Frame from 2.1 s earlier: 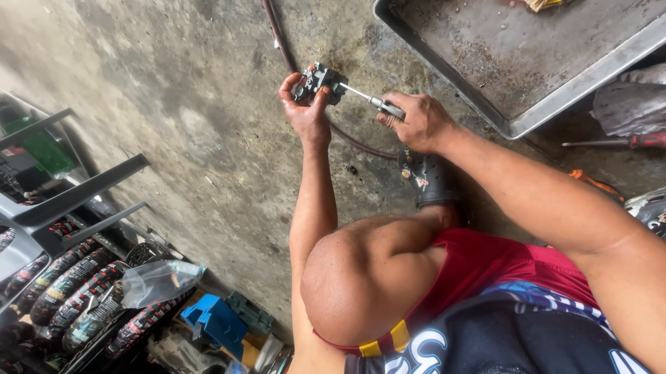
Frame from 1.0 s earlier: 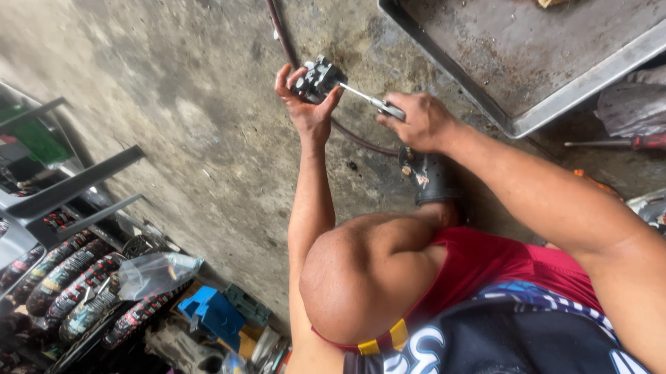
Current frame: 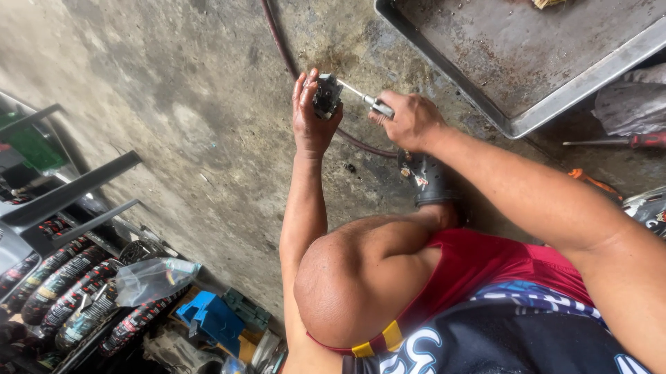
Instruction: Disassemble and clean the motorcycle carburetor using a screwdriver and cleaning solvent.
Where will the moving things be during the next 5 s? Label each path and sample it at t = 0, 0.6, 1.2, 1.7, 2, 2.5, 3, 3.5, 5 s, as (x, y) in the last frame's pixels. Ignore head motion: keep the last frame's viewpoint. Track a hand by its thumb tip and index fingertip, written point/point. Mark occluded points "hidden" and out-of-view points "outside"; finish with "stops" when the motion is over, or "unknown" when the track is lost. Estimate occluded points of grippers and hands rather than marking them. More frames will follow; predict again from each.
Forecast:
grey metal carburetor: (327, 97) (325, 101) (321, 106) (322, 114) (319, 113) (316, 115) (311, 120) (312, 116) (324, 128)
silver air blow gun with hose: (375, 103) (370, 118) (365, 131) (373, 131) (374, 129) (367, 144) (367, 135) (372, 137) (382, 88)
left hand: (337, 103)/(317, 85) (333, 104)/(314, 86) (327, 107)/(310, 94) (335, 118)/(309, 99) (306, 107)/(303, 104) (291, 113)/(318, 100) (289, 120)/(315, 101) (290, 122)/(316, 103) (304, 130)/(332, 110)
right hand: (372, 121)/(379, 122) (373, 126)/(380, 129) (370, 135)/(377, 138) (374, 141)/(384, 138) (372, 145)/(382, 143) (367, 151)/(378, 147) (367, 151)/(373, 146) (373, 145)/(377, 136) (378, 95)/(382, 64)

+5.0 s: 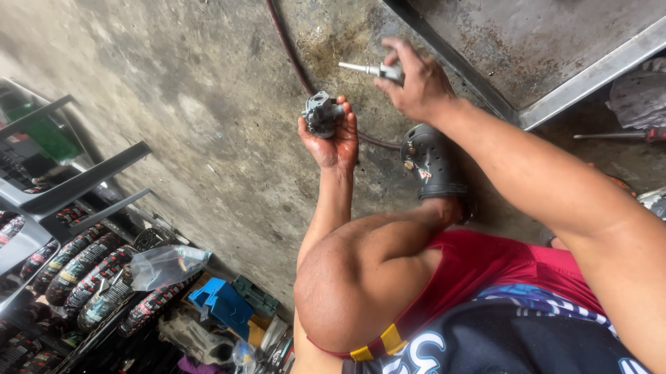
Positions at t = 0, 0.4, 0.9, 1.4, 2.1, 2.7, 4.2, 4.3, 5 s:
grey metal carburetor: (323, 114) (349, 140) (457, 117) (496, 101) (451, 64) (420, 68) (417, 75) (418, 75) (439, 77)
silver air blow gun with hose: (381, 72) (383, 34) (392, 29) stops
red-handled screwdriver: (642, 135) (642, 135) (642, 135) outside (599, 160) (515, 141) (499, 143) (500, 145) (557, 95)
left hand: (302, 117)/(331, 96) (330, 133)/(366, 123) (429, 103)/(487, 68) (457, 65)/(516, 70) (427, 46)/(458, 25) (408, 52)/(420, 35) (411, 65)/(418, 45) (413, 64)/(419, 45) (410, 51)/(443, 41)
right hand: (378, 79)/(381, 45) (370, 57)/(372, 48) (420, 133)/(429, 81) outside (619, 216)/(661, 165) (535, 178)/(551, 143) (523, 206)/(515, 131) (515, 221)/(522, 136) (582, 119)/(631, 66)

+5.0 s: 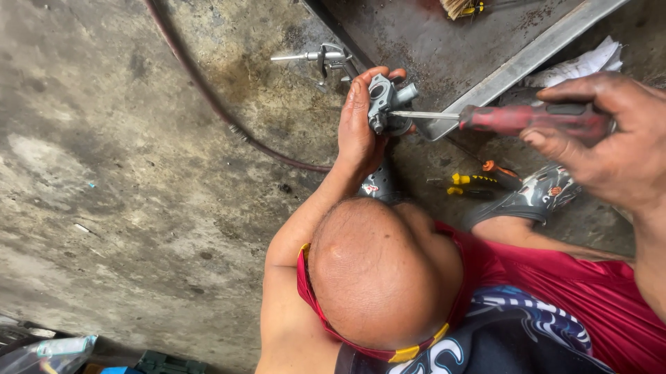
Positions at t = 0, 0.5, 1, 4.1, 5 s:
grey metal carburetor: (388, 105) (407, 113) (404, 118) hidden hidden
red-handled screwdriver: (499, 118) (475, 132) (505, 148) hidden hidden
left hand: (358, 81)/(385, 70) (377, 83)/(409, 75) (377, 88)/(406, 80) outside outside
right hand: (525, 138)/(548, 93) (483, 153)/(482, 123) (517, 158)/(514, 137) unknown

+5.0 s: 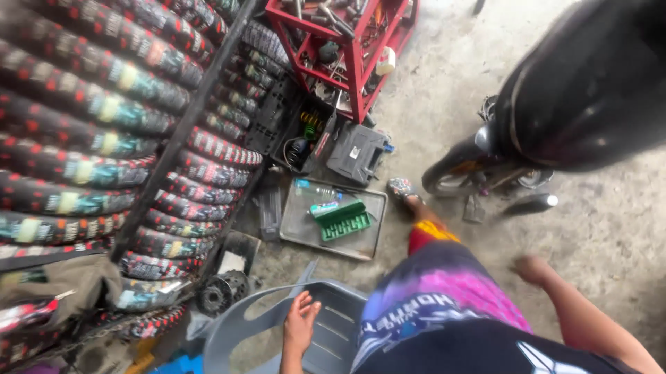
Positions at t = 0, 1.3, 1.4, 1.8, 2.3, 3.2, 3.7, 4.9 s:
left hand: (319, 301)/(308, 290) (371, 367)/(368, 371) outside (371, 373)/(363, 373) (313, 201)/(303, 187) (356, 3)/(350, 1) (359, 9)/(354, 8) (355, 1)/outside
right hand: (503, 262)/(510, 264) (452, 188)/(455, 182) (454, 217)/(454, 212) (466, 189)/(466, 179) (421, 168)/(421, 166) (384, 13)/(404, 6) outside (369, 92)/(367, 91)

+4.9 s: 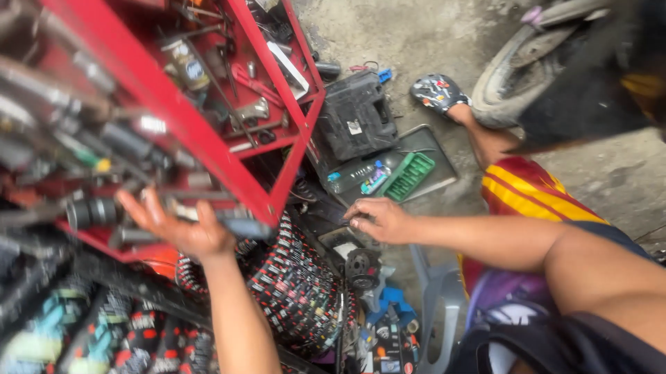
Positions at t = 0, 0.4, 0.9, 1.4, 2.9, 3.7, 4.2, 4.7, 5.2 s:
left hand: (202, 205)/(148, 192) (388, 299)/(369, 368) (565, 276)/(535, 249) outside unknown
right hand: (352, 221)/(347, 218) (534, 235)/(529, 219) (664, 234)/outside outside outside outside outside outside outside

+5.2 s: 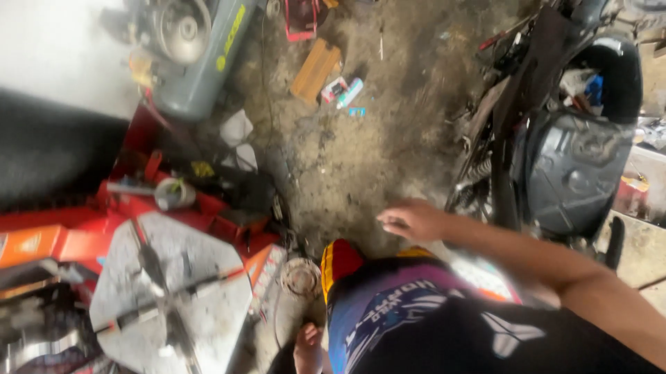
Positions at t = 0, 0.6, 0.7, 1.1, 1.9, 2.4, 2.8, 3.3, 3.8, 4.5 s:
black-handled screwdriver: hidden hidden hidden hidden outside outside (420, 5) (448, 251) outside outside
left hand: (322, 326)/(314, 320) (302, 56)/(296, 60) (307, 18)/(302, 22) outside outside outside outside (490, 240)/(497, 242) (516, 348)/(513, 336) outside
right hand: (386, 227)/(378, 220) (409, 48)/(409, 45) (402, 27)/(403, 26) outside outside outside (392, 17)/(398, 17) (410, 243)/(426, 263) outside outside

